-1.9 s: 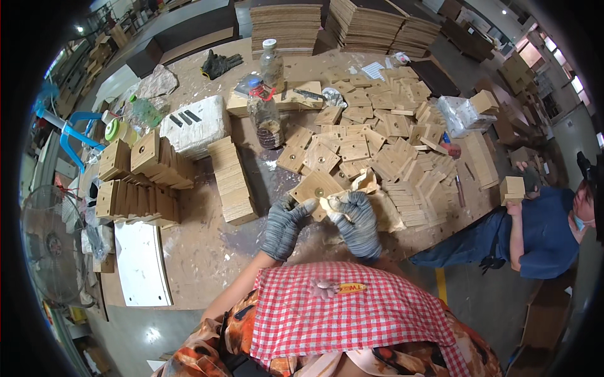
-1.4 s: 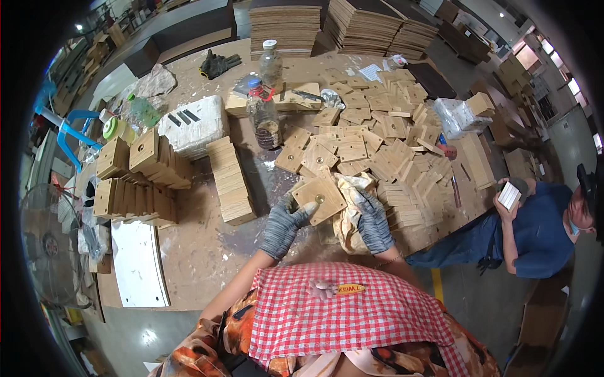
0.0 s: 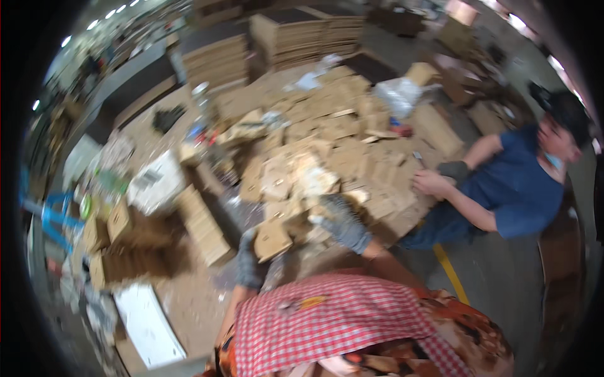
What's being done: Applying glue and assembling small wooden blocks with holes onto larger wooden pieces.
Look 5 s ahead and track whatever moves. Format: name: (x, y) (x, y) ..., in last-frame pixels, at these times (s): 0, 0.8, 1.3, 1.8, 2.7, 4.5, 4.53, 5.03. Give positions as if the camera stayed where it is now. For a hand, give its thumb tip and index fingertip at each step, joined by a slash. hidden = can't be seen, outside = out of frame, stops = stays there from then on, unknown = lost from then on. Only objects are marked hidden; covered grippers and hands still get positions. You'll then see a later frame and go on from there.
square wooden block with holes: (272, 240) (243, 229) (249, 226) (246, 223) (116, 216) (114, 221) stops
left hand: (251, 230)/(267, 224) (232, 232)/(232, 220) (232, 224)/(242, 216) (223, 224)/(239, 219) (106, 236)/(111, 229) (238, 254)/(223, 237) (238, 255)/(222, 238) (231, 264)/(226, 250)
right hand: (317, 218)/(317, 201) (328, 222)/(328, 214) (329, 225)/(328, 214) (333, 225)/(331, 215) (335, 219)/(336, 213) (334, 221)/(334, 212) (334, 221)/(334, 213) (309, 266)/(321, 230)

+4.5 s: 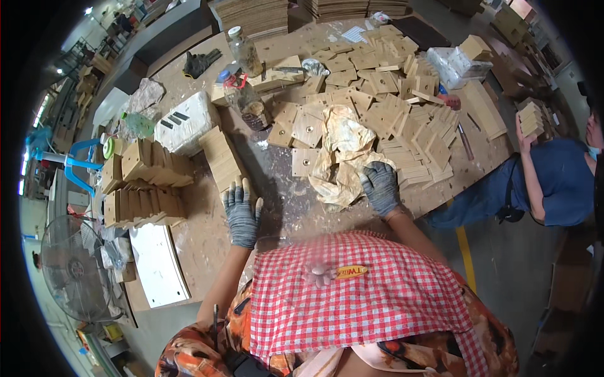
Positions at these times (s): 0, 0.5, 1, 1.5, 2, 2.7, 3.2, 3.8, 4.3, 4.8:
square wooden block with holes: hidden (237, 197) (248, 208) (295, 176) (329, 176) (331, 176) (312, 174) (321, 169) (326, 177) (308, 170)
small worn sanding pad: hidden hidden hidden hidden hidden (352, 156) (326, 152) (345, 145) (346, 152) (306, 171)
left hand: (258, 200)/(244, 180) (250, 208)/(246, 193) (248, 217)/(241, 208) (281, 177)/(296, 172) (317, 175)/(325, 175) (326, 181)/(331, 172) (329, 189)/(322, 176) (320, 182)/(320, 175) (322, 185)/(324, 180) (324, 189)/(321, 179)
right hand: (364, 178)/(365, 169) (330, 222)/(348, 185) (350, 194)/(359, 168) (369, 183)/(362, 174) (348, 205)/(347, 203) (360, 173)/(357, 155) (328, 195)/(325, 167) (367, 158)/(354, 141) (361, 169)/(354, 156) (318, 188)/(316, 161)

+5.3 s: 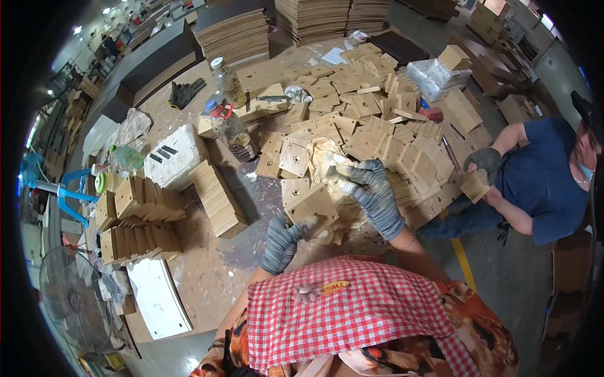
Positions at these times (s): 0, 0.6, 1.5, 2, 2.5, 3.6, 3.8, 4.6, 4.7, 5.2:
square wooden block with holes: (312, 208) (291, 204) (292, 208) (294, 195) (292, 193) (292, 217) (300, 219) (314, 210) (319, 210) (326, 208)
stained cream rag: (331, 177) (331, 177) (331, 177) (331, 177) (335, 189) (343, 185) (343, 185) (336, 174) stops
small worn sanding pad: (333, 176) (322, 203) (317, 184) (305, 212) hidden hidden hidden hidden hidden hidden
left hand: (311, 219)/(310, 212) (291, 212)/(290, 197) (278, 200)/(287, 193) (272, 199)/(280, 191) (272, 196)/(281, 188) (279, 216)/(288, 207) (290, 219)/(300, 212) (312, 212)/(312, 208) (314, 211)/(317, 207) (321, 211)/(323, 208)
right hand: (345, 186)/(342, 171) (329, 216)/(329, 195) (327, 197)/(329, 175) (318, 220)/(315, 206) (365, 183)/(351, 177) (321, 215)/(308, 219) (317, 220)/(306, 221) (328, 211)/(331, 198) (334, 204)/(333, 195) (342, 203)/(343, 197)

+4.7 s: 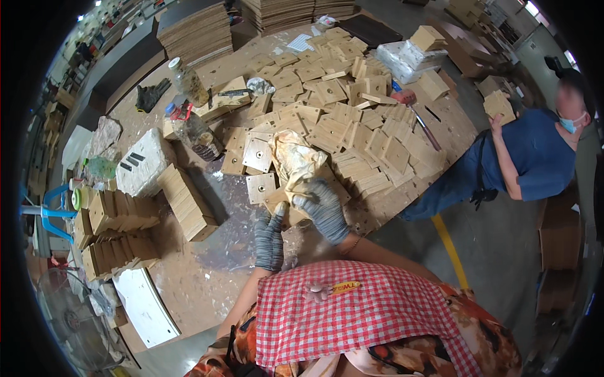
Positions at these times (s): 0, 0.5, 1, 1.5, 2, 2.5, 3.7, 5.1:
square wooden block with holes: (285, 205) (293, 202) (292, 198) (261, 192) (304, 211) (295, 210) (186, 200) (246, 198)
stained cream rag: (299, 167) (300, 165) (300, 166) (299, 166) (303, 166) (306, 171) (310, 176) (310, 176)
left hand: (280, 208)/(283, 202) (288, 206)/(290, 203) (284, 194)/(289, 195) (251, 195)/(260, 194) (292, 209)/(299, 204) (282, 206)/(289, 199) (175, 204)/(179, 198) (227, 195)/(235, 202)
right hand: (298, 199)/(297, 190) (308, 197)/(309, 190) (310, 195)/(312, 190) (298, 214)/(297, 204) (339, 201)/(331, 191) (324, 207)/(319, 191) (401, 110)/(404, 96) (339, 149)/(320, 147)

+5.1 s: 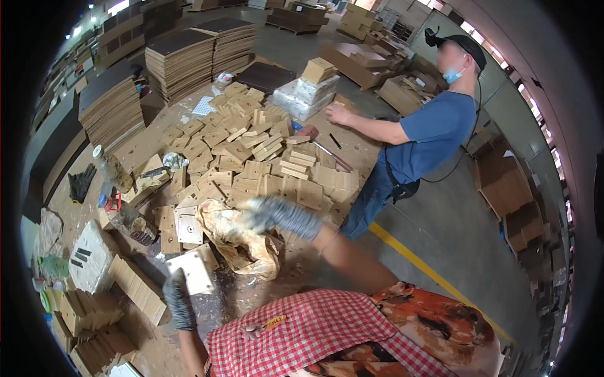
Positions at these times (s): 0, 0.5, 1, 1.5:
square wooden block with holes: (192, 272) (240, 275) (237, 267) (209, 256)
stained cream rag: (241, 240) (241, 240) (241, 240) (235, 258)
left hand: (175, 274)/(184, 279) (231, 275)/(233, 266) (227, 275)/(229, 266) (212, 268)/(212, 259)
right hand: (255, 206)/(240, 208) (254, 293)/(236, 269) (258, 256)/(240, 256) (274, 250)/(253, 230)

